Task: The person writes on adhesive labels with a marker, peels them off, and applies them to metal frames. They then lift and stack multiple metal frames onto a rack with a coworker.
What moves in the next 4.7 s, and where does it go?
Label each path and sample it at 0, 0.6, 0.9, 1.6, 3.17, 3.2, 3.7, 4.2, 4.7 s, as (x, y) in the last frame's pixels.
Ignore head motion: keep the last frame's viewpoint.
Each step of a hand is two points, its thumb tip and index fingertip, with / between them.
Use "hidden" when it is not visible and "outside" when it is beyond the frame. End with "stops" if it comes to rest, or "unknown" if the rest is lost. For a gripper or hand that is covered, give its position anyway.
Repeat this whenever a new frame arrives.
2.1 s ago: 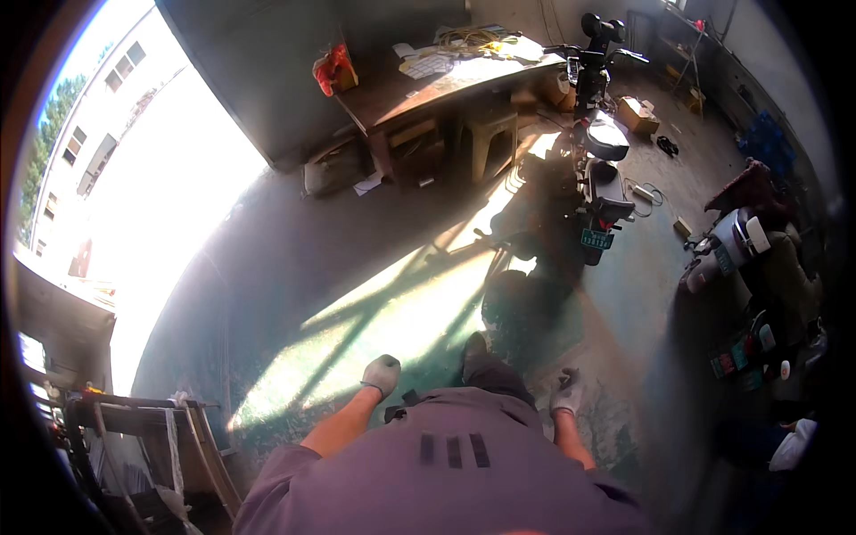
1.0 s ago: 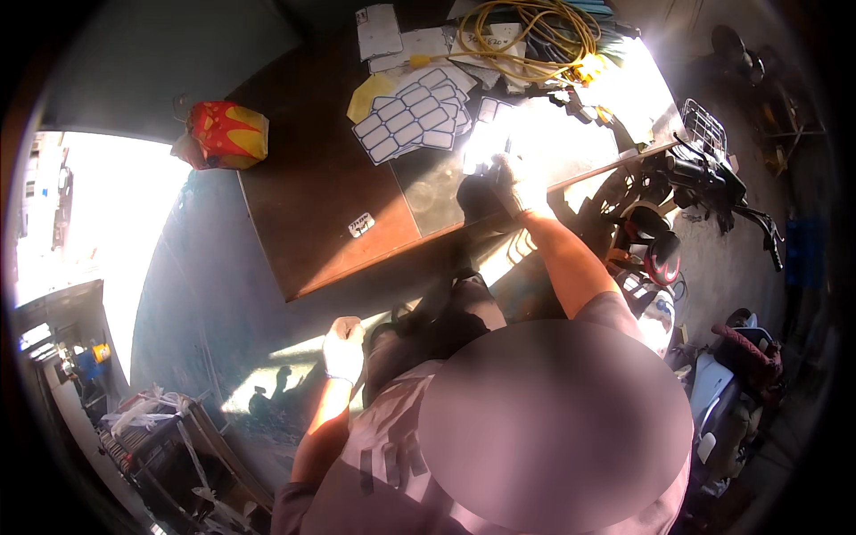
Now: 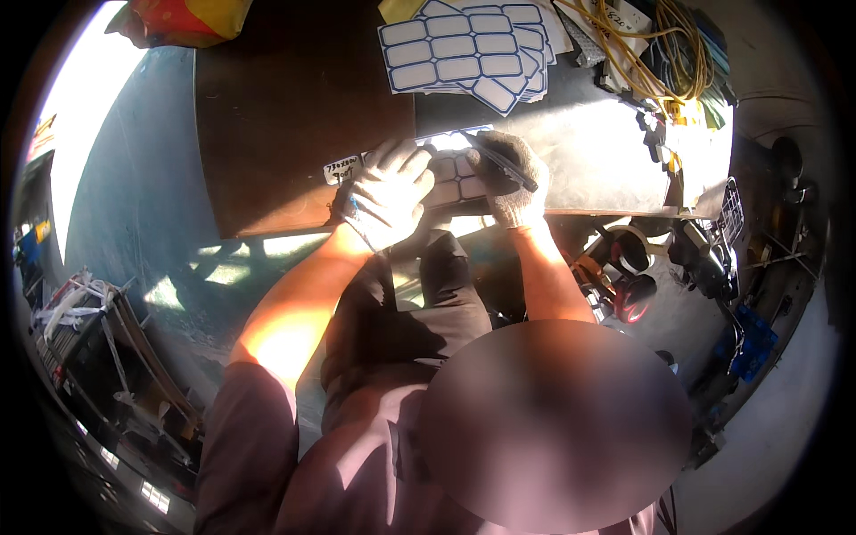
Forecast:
black marker pen: (500, 160) (503, 159) (498, 160) (504, 163) (506, 165) (504, 165) (505, 167) (513, 164) (518, 166)
right hand: (470, 155)/(483, 138) (471, 151)/(477, 139) (472, 152)/(474, 138) (476, 154)/(478, 140) (479, 154)/(479, 141) (478, 155)/(479, 141) (477, 155)/(481, 142) (482, 150)/(490, 140) (487, 148)/(494, 140)

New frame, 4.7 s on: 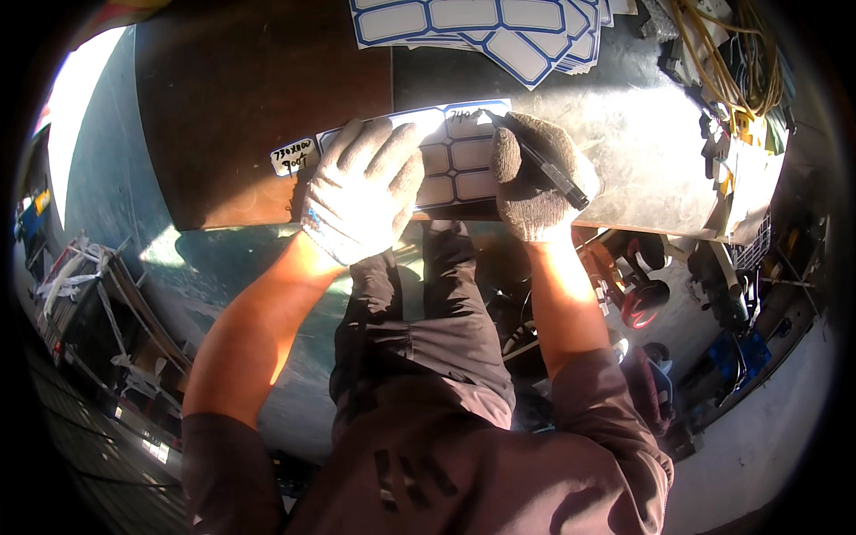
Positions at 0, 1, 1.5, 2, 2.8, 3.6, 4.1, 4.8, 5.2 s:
black marker pen: (543, 163) (549, 166) (536, 179) (529, 180) (535, 178) (546, 176) (611, 77) (630, 127) (630, 127)
sheet of blue-bordered labels: (423, 158) (421, 158) (420, 158) (420, 159) (422, 158) (422, 158) (427, 149) (411, 172) (405, 181)
left hand: (401, 196)/(411, 154) (400, 196)/(411, 153) (397, 200)/(410, 153) (398, 204)/(412, 157) (397, 201)/(415, 154) (398, 198)/(414, 152) (404, 163)/(397, 120) (393, 138)/(380, 117) (371, 175)/(362, 148)
right hand: (501, 132)/(513, 121) (508, 133)/(519, 124) (496, 149)/(505, 134) (485, 156)/(491, 139) (497, 154)/(501, 136) (506, 145)/(519, 136) (571, 94)/(602, 115) (467, 139)/(495, 99) (449, 147)/(455, 127)

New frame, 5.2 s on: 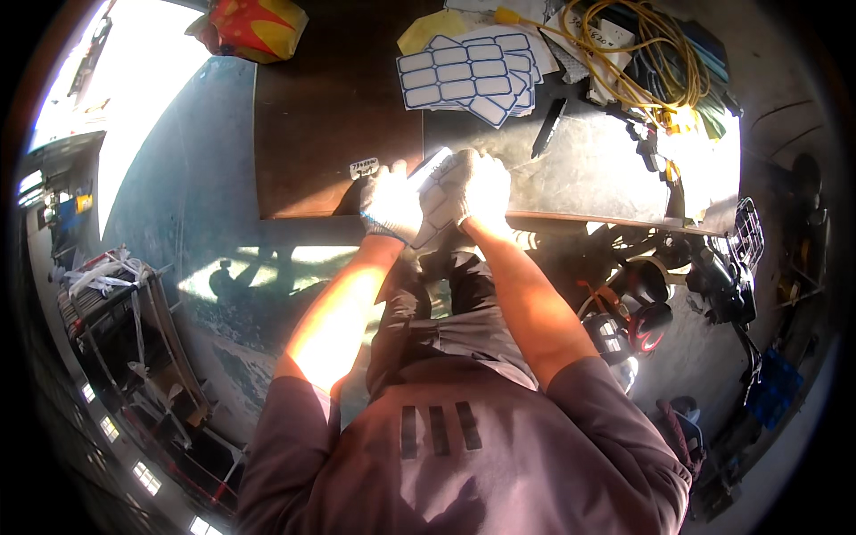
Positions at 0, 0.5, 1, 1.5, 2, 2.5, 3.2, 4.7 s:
sheet of blue-bordered labels: (431, 198) (439, 211) (410, 276) (350, 321) (342, 355) (364, 405) (346, 428) (382, 436)
handwritten adhesive label: hidden hidden (399, 223) (299, 277) (281, 331) (304, 388) (303, 454) (259, 498)
left hand: (409, 193)/(404, 175) (425, 208)/(424, 202) (392, 274)/(401, 256) (332, 301)/(331, 260) (319, 339)/(310, 312) (344, 395)/(343, 387) (347, 437)/(337, 429) (376, 440)/(370, 437)
right hand: (458, 175)/(462, 163) (462, 188)/(457, 163) (424, 218)/(411, 193) (326, 303)/(327, 282) (314, 342)/(315, 323) (337, 388)/(331, 372) (305, 439)/(302, 439) (248, 468)/(220, 470)

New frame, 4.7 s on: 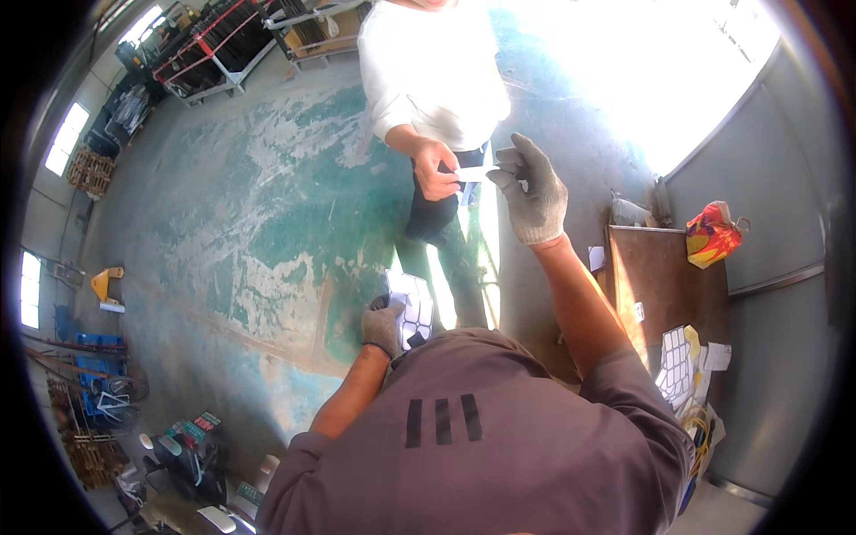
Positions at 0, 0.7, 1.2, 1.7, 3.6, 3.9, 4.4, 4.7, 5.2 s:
sheet of blue-bordered labels: (409, 310) (416, 309) (426, 305) (411, 313) (161, 273) (146, 288) (122, 294) (114, 296) (105, 288)
handwritten adhesive label: (475, 174) (484, 172) (532, 132) (474, 194) (152, 238) (134, 252) (110, 276) (106, 273) (100, 264)
left hand: (402, 303)/(404, 294) (409, 301)/(410, 294) (416, 301)/(415, 296) (406, 307)/(404, 303) (154, 270)/(155, 265) (142, 285)/(143, 281) (118, 295)/(118, 293) (111, 294)/(112, 291) (102, 289)/(103, 287)
right hand: (499, 173)/(516, 137) (506, 173)/(527, 139) (527, 168)/(545, 144) (488, 189)/(494, 179) (153, 230)/(157, 231) (136, 247)/(136, 246) (111, 269)/(113, 269) (106, 269)/(108, 268) (99, 261)/(101, 261)

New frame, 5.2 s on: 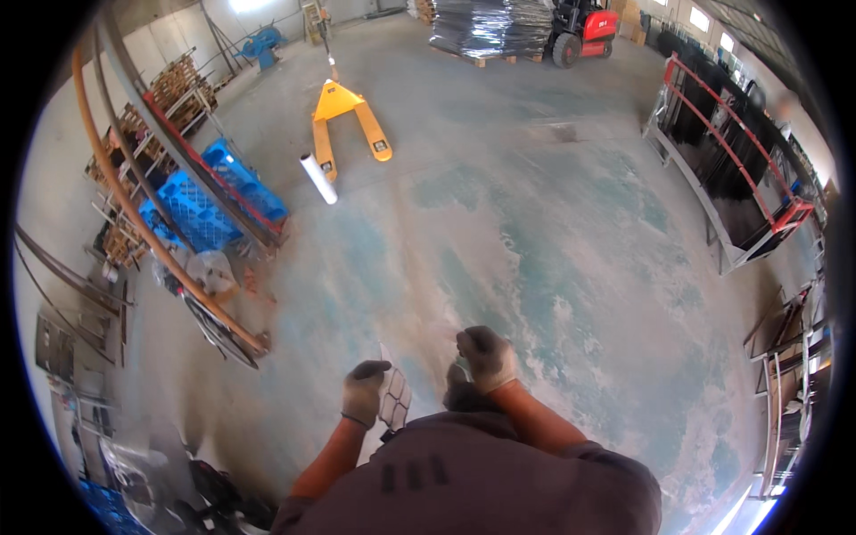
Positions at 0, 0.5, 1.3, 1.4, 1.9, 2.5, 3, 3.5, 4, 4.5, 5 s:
sheet of blue-bordered labels: (393, 393) (365, 263) (329, 153) (328, 146) (348, 109) (351, 115) (376, 110) (374, 129) (334, 178) (283, 289) (231, 403)
handwritten adhesive label: (461, 356) (403, 177) (487, 76) (491, 71) (516, 45) (521, 54) hidden hidden hidden hidden (415, 79)
left hand: (379, 371)/(387, 366) (349, 253)/(354, 248) (317, 148)/(321, 146) (317, 142)/(321, 140) (344, 104)/(349, 103) (349, 107)/(354, 106) (376, 101)/(381, 102) (376, 125)/(378, 127) (339, 163)/(342, 168) (294, 271)/(302, 285) (230, 402)/(238, 414)
right hand: (463, 338)/(466, 336) (418, 185)/(423, 186) (408, 87)/(412, 89) (412, 75)/(416, 77) (457, 24)/(460, 26) (485, 37)/(494, 37) (449, 116)/(459, 119) (348, 224)/(350, 230) (332, 184)/(341, 194) (270, 290)/(275, 305) (221, 405)/(227, 418)

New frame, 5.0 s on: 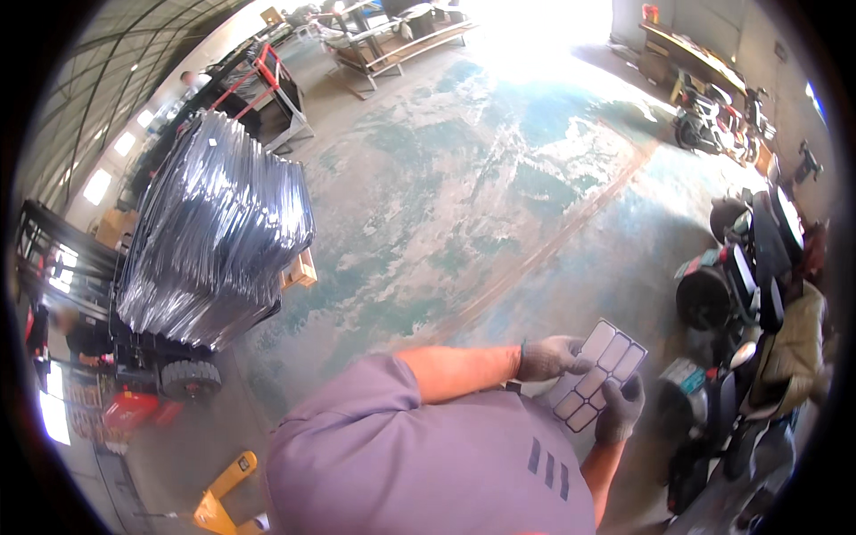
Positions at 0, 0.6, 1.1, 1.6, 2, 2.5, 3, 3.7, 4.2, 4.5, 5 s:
sheet of blue-bordered labels: (597, 374) (699, 181) (706, 97) (685, 52) (681, 44) (676, 32) (682, 39) (688, 44) stops
left hand: (593, 368)/(601, 361) (673, 218)/(668, 220) (683, 138)/(679, 141) (659, 84)/(659, 90) (656, 57)/(656, 62) (639, 45)/(639, 48) (634, 34)/(633, 37) (661, 44)/(659, 47) (667, 54)/(666, 58) (679, 66)/(678, 70) (681, 63)/(682, 67)
right hand: (609, 381)/(617, 367) (691, 220)/(690, 214) (698, 147)/(698, 153) (685, 87)/(686, 96) (687, 69)/(688, 76) (682, 53)/(681, 57) (687, 49)/(688, 53) (674, 56)/(675, 59) (678, 56)/(680, 60) (682, 58)/(684, 62) (669, 50)/(671, 54)

